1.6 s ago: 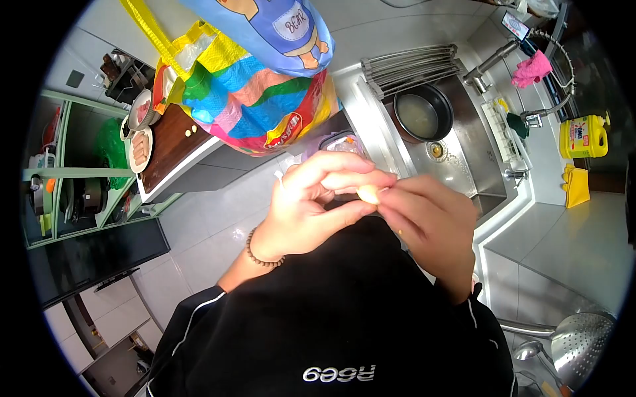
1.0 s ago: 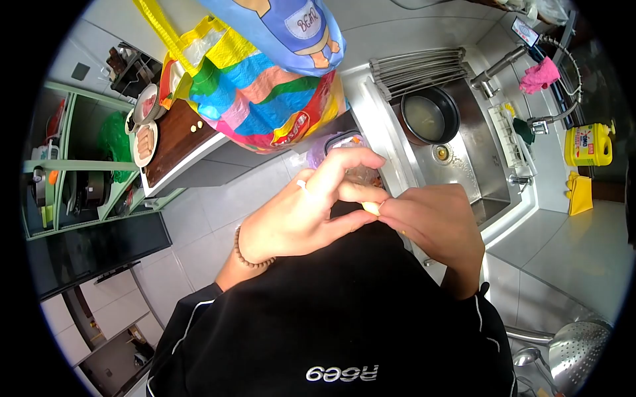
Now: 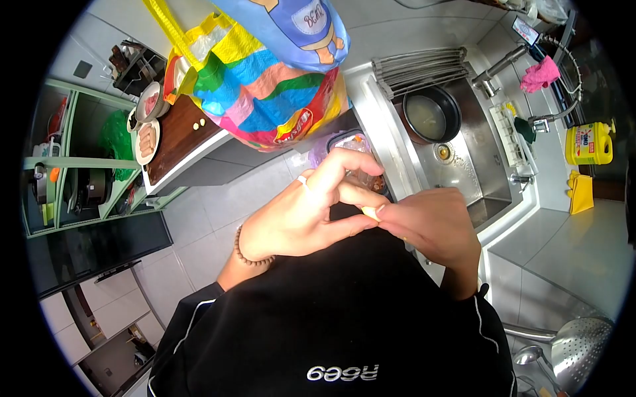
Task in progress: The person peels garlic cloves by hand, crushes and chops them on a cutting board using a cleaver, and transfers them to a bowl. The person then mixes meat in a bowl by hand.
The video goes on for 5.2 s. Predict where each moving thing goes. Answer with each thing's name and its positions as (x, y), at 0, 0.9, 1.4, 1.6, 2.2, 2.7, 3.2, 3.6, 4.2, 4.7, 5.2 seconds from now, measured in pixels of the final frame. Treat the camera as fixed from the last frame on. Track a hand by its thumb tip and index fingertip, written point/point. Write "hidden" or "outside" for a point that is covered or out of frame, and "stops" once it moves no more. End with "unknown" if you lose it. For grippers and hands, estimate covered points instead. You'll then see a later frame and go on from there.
plump peeled garlic clove: (371, 212) (378, 194) (383, 190) (371, 171) (286, 177) (253, 180) (210, 143) (190, 126) stops
left hand: (371, 226)/(378, 171) (378, 212)/(374, 180) (389, 200)/(385, 174) (373, 180)/(372, 151) (374, 188)/(404, 192) (244, 179)/(250, 176) (185, 126)/(187, 126) (174, 135)/(172, 151) (331, 191)/(340, 190) (375, 169)/(382, 173) (382, 187)/(398, 171)
right hand: (382, 229)/(387, 218) (396, 201)/(402, 186) (402, 190)/(410, 182) (429, 190)/(430, 178) (401, 152)/(351, 158) (414, 160)/(411, 166) (338, 192)/(336, 193) (314, 211)/(317, 215) (342, 191)/(337, 188) (401, 184)/(394, 177) (414, 173)/(390, 158)

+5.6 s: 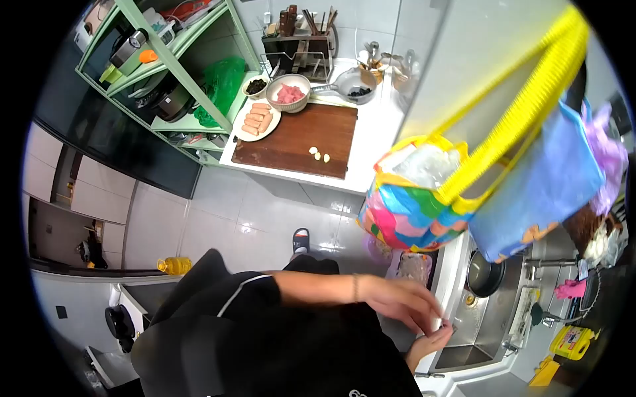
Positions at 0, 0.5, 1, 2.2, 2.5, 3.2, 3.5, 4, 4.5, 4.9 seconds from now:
small peeled garlic clove: (317, 156) (317, 156) (317, 156) (317, 156) (317, 156) (313, 151) (311, 149) (306, 137) stops
cleaver with wooden handle: (300, 36) (300, 36) (296, 27) (290, 1) outside (292, 118) (359, 172) (347, 174) (345, 167) (338, 164)
left hand: (428, 309)/(432, 319) (238, 162)/(252, 175) (214, 169)/(228, 174) (225, 158)/(232, 158) (229, 96)/(242, 102) (264, 109)/(270, 110) (304, 144)/(308, 140) (318, 148)/(323, 143) (317, 149)/(317, 146) (314, 146)/(316, 143)
right hand: (444, 327)/(442, 321) (312, 194)/(308, 195) (288, 13)/(286, 8) outside outside (261, 148)/(270, 128) (320, 183)/(325, 182) (332, 188)/(335, 192) (327, 176)/(330, 181) (321, 171)/(326, 174)

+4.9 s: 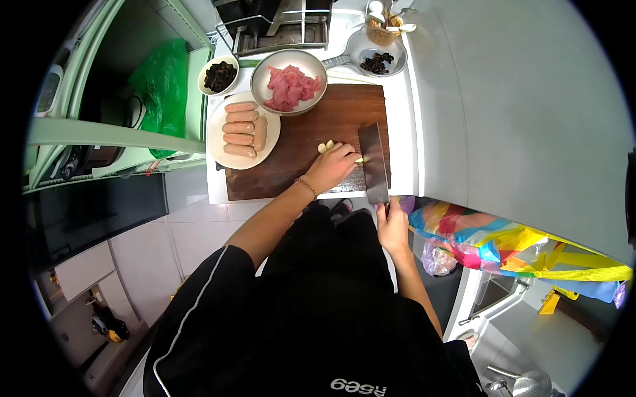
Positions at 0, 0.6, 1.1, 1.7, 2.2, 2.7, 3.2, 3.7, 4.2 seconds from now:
right hand: (381, 204)/(385, 203) (372, 211)/(380, 213) (373, 213)/(381, 214) (368, 216)/(375, 217) (367, 212)/(374, 213) (365, 211)/(373, 212) (368, 213)/(375, 213) (370, 220)/(377, 219) (371, 212)/(378, 211)

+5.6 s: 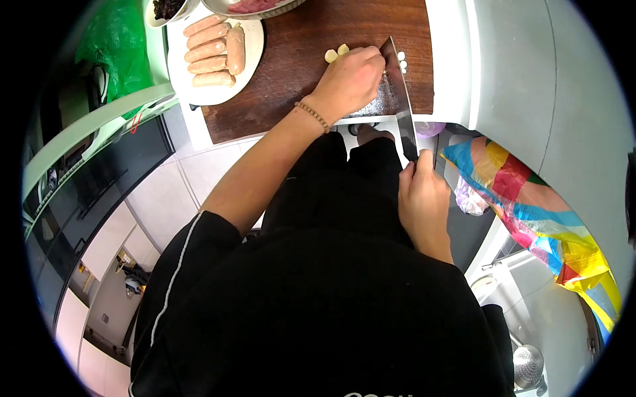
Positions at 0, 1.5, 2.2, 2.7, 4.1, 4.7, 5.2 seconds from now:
slender peeled garlic clove: (402, 63) (399, 64) (399, 64) (399, 64) hidden (408, 74) (376, 42)
cleaver with wooden handle: (400, 99) (392, 79) (400, 73) (464, 100) (428, 120) (446, 123) (416, 105)
metal bowl of sliced raw meat: (253, 2) (253, 2) outside outside outside stops
left hand: (379, 72)/(377, 71) (377, 73)/(375, 73) (228, 1)/outside (367, 9)/outside (409, 92)/(423, 68) (399, 91)/(417, 58) (421, 108)/(420, 63)
right hand: (409, 165)/(419, 169) (400, 139)/(409, 139) (412, 133)/(418, 128) (458, 149)/(451, 148) (438, 177)/(431, 166) (438, 173)/(434, 165) (407, 147)/(404, 146)

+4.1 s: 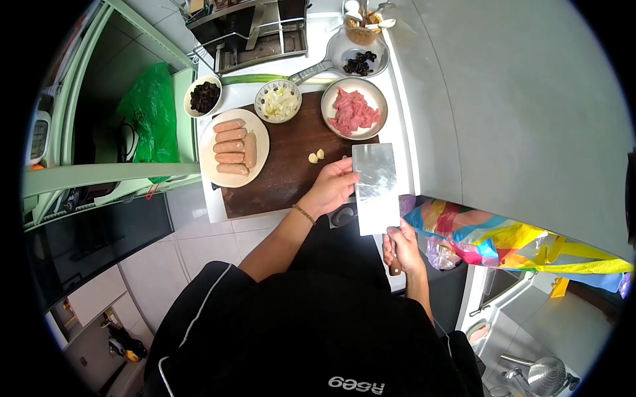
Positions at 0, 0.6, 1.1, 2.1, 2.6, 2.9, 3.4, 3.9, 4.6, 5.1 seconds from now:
slender peeled garlic clove: hidden (362, 164) (339, 145) (291, 108) (283, 105) stops
cleaver with wooden handle: (377, 192) (393, 193) (372, 186) (300, 113) (302, 106) (359, 116) (376, 195) (363, 195) (349, 180) (331, 123)
left hand: (359, 175)/(367, 158) (356, 176)/(364, 152) (373, 186)/(368, 155) (274, 91)/(280, 88) (290, 122)/(277, 94) (273, 130)/(271, 130) (366, 204)/(351, 169) (358, 205)/(337, 170) (352, 193)/(328, 152) (257, 100)/(257, 95)
right hand: (389, 229)/(384, 223) (393, 229)/(389, 224) (369, 217)/(367, 216) (317, 138)/(317, 140) (321, 128)/(320, 130) (384, 166)/(384, 172) (380, 225)/(376, 228) (371, 223)/(368, 226) (360, 214)/(358, 215) (354, 160)/(355, 165)

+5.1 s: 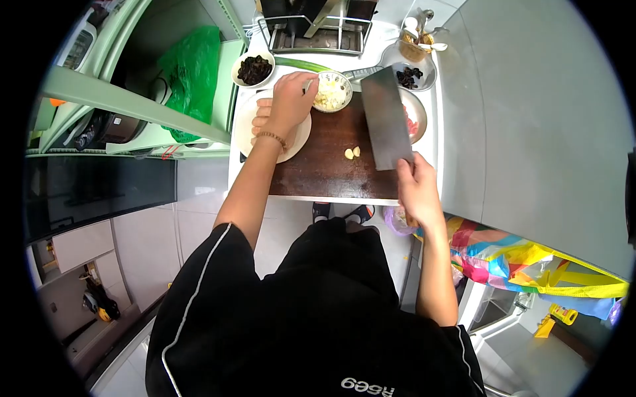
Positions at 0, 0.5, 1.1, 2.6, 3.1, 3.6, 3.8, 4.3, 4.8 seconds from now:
plump peeled garlic clove: (349, 154) (343, 154) (341, 163) (339, 164) (335, 164) hidden hidden hidden hidden
cleaver with wooden handle: (387, 121) (382, 184) (356, 181) (359, 173) (361, 178) (357, 176) (357, 176) stops
left hand: (316, 83)/(316, 79) (342, 165)/(344, 160) (332, 172)/(336, 167) (335, 172)/(333, 165) (331, 170)/(332, 165) (338, 164)/(339, 163) (338, 161)/(338, 161) stops
right hand: (401, 159)/(399, 164) (396, 222)/(401, 226) (367, 221)/(372, 224) (373, 209)/(378, 213) (372, 214)/(378, 209) (366, 218)/(374, 213) (365, 219)/(374, 215) (363, 217)/(373, 215) (360, 215)/(369, 215)

